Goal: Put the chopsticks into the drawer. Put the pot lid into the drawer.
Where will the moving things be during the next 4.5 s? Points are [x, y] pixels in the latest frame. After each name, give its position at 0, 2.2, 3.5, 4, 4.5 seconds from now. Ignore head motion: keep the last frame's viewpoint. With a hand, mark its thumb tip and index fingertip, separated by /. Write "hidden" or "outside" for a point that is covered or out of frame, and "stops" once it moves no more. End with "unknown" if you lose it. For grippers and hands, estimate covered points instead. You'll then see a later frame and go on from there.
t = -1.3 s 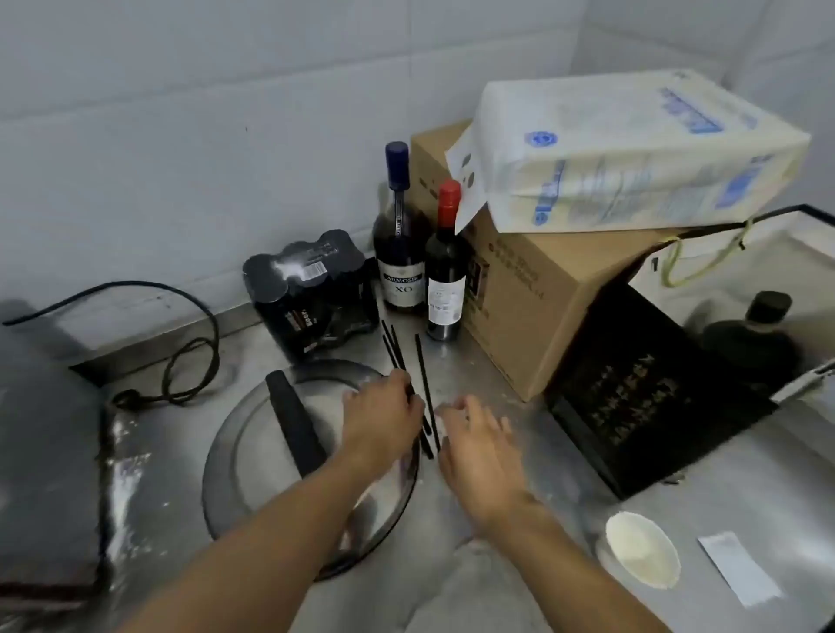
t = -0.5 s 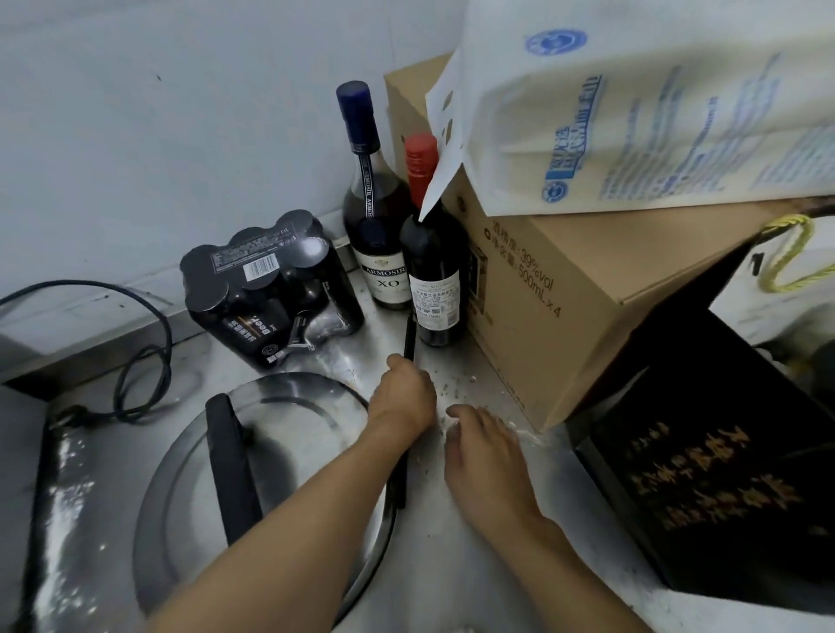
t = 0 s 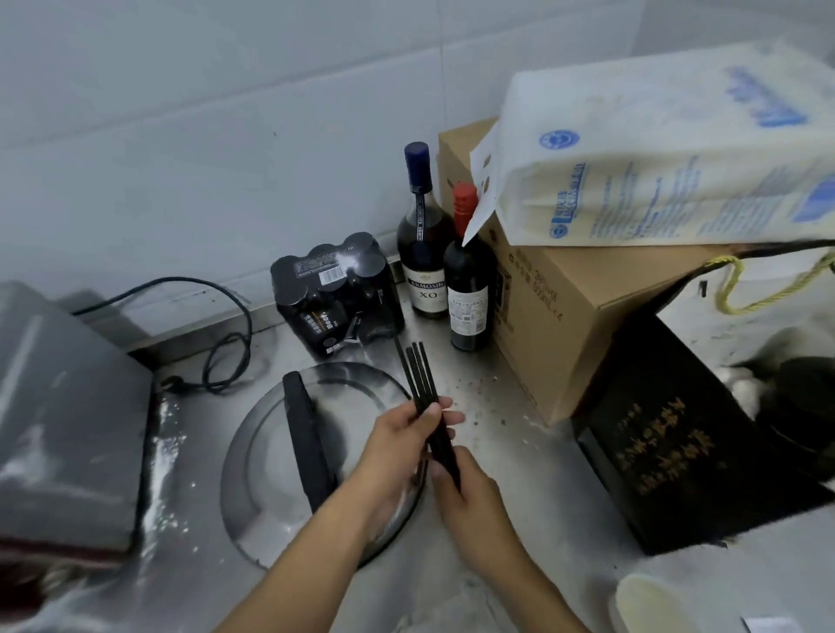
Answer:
steel pot lid with black handle: [321, 463] hidden [331, 463] [320, 554] outside
left hand: [432, 411]/[448, 410] outside [276, 459]/[318, 409] [284, 594]/[312, 526] unknown
right hand: [435, 463]/[425, 465] outside [297, 513]/[330, 464] [359, 618]/[349, 557] unknown

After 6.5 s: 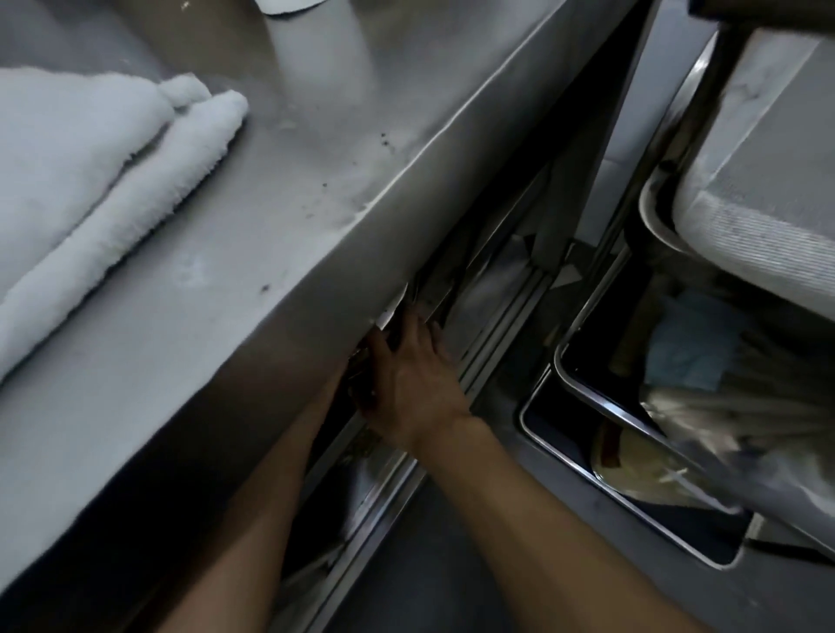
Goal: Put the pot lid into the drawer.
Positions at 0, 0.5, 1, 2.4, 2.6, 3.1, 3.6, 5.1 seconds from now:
steel pot lid with black handle: [381, 324] [354, 322] [326, 321] stops
single black chopstick: hidden hidden hidden [518, 392] [518, 392] [510, 420] [475, 413] hidden
right hand: [355, 386]/[365, 308] [554, 631]/[537, 545] [554, 571]/[541, 521] [534, 443]/[536, 416] [527, 443]/[532, 409] [513, 425]/[509, 418] [523, 398]/[514, 392] [452, 301]/[438, 258]

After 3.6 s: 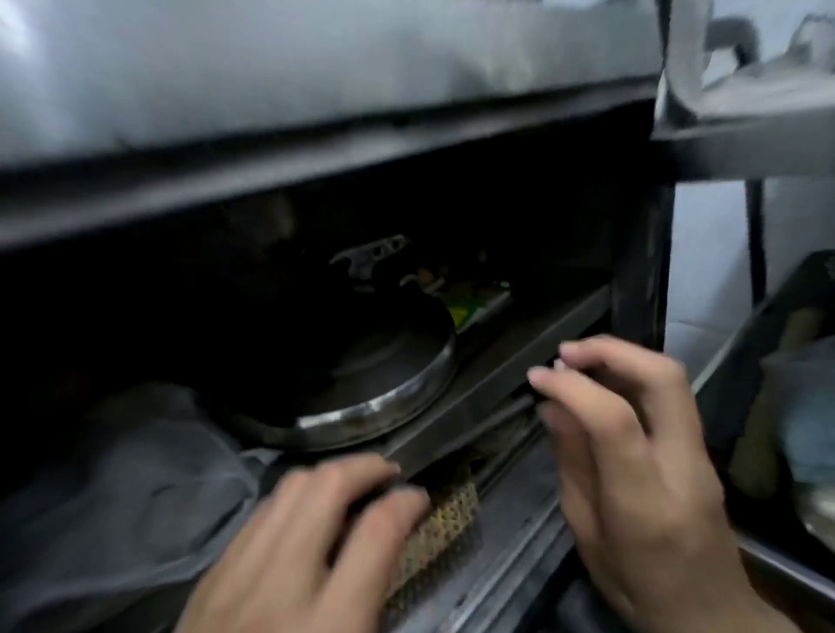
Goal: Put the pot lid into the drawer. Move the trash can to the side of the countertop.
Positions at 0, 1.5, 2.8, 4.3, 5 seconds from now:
left hand: [419, 534]/[441, 503] [474, 382]/[477, 343] unknown
right hand: [557, 411]/[532, 366] [493, 385]/[480, 340] unknown

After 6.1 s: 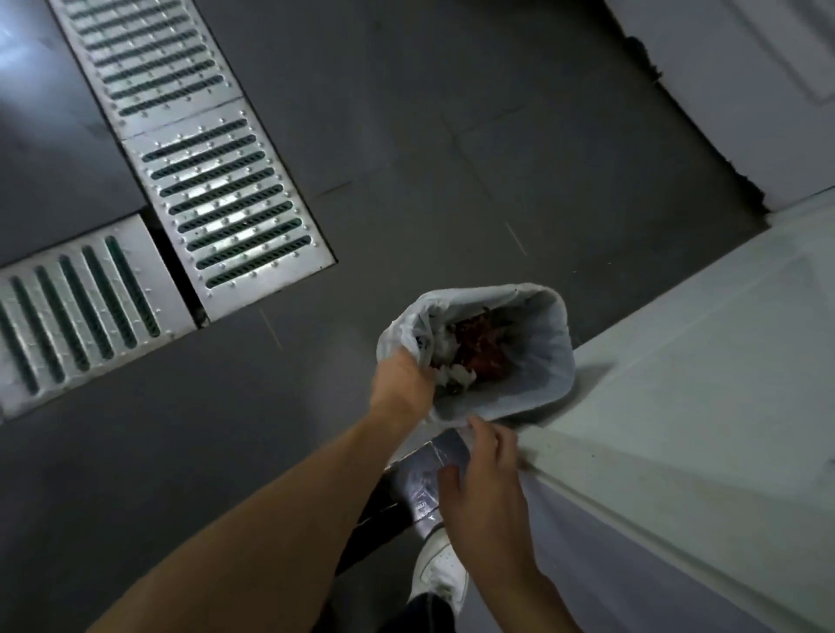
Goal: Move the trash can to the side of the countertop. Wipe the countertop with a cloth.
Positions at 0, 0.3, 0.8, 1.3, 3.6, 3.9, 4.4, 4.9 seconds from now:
small trash can with white liner: [478, 352] [404, 435] hidden hidden hidden hidden hidden hidden
left hand: [422, 365]/[411, 371] [293, 453]/[285, 487] unknown
right hand: [451, 458]/[468, 410] outside/[398, 549] unknown

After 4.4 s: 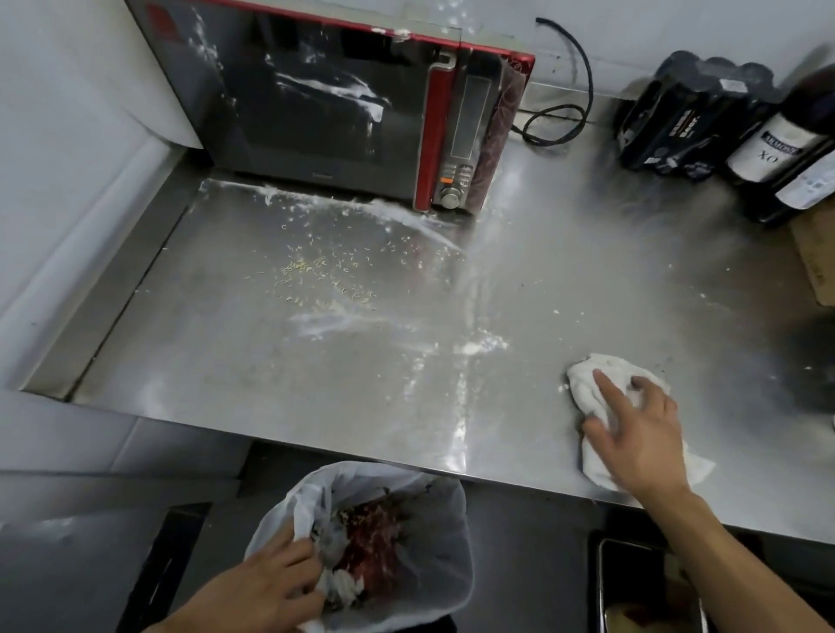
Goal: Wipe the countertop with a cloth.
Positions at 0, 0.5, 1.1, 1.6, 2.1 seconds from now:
small trash can with white liner: hidden [357, 547] [325, 544] [307, 530] [280, 517]
white cloth: [629, 420] [514, 350] [381, 477] [499, 342] [370, 273]
right hand: [587, 418]/[598, 382] [493, 350]/[489, 324] [378, 500]/[343, 473] [492, 323]/[502, 297] [354, 283]/[348, 265]

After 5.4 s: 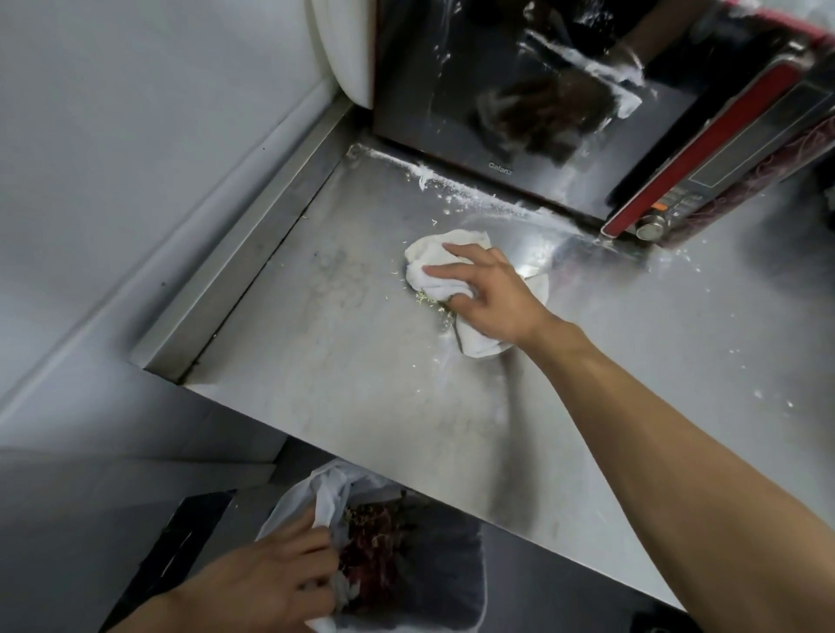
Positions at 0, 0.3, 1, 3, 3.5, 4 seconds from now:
small trash can with white liner: [378, 555] [367, 569] [357, 573] hidden hidden [336, 551]
white cloth: [467, 287] [448, 371] [395, 511] hidden hidden [386, 396]
left hand: [303, 520]/[353, 502] [321, 580]/[305, 605] [325, 603]/[302, 596] unknown
right hand: [454, 302]/[425, 279] [431, 391]/[398, 364] [401, 537]/[360, 507] unknown

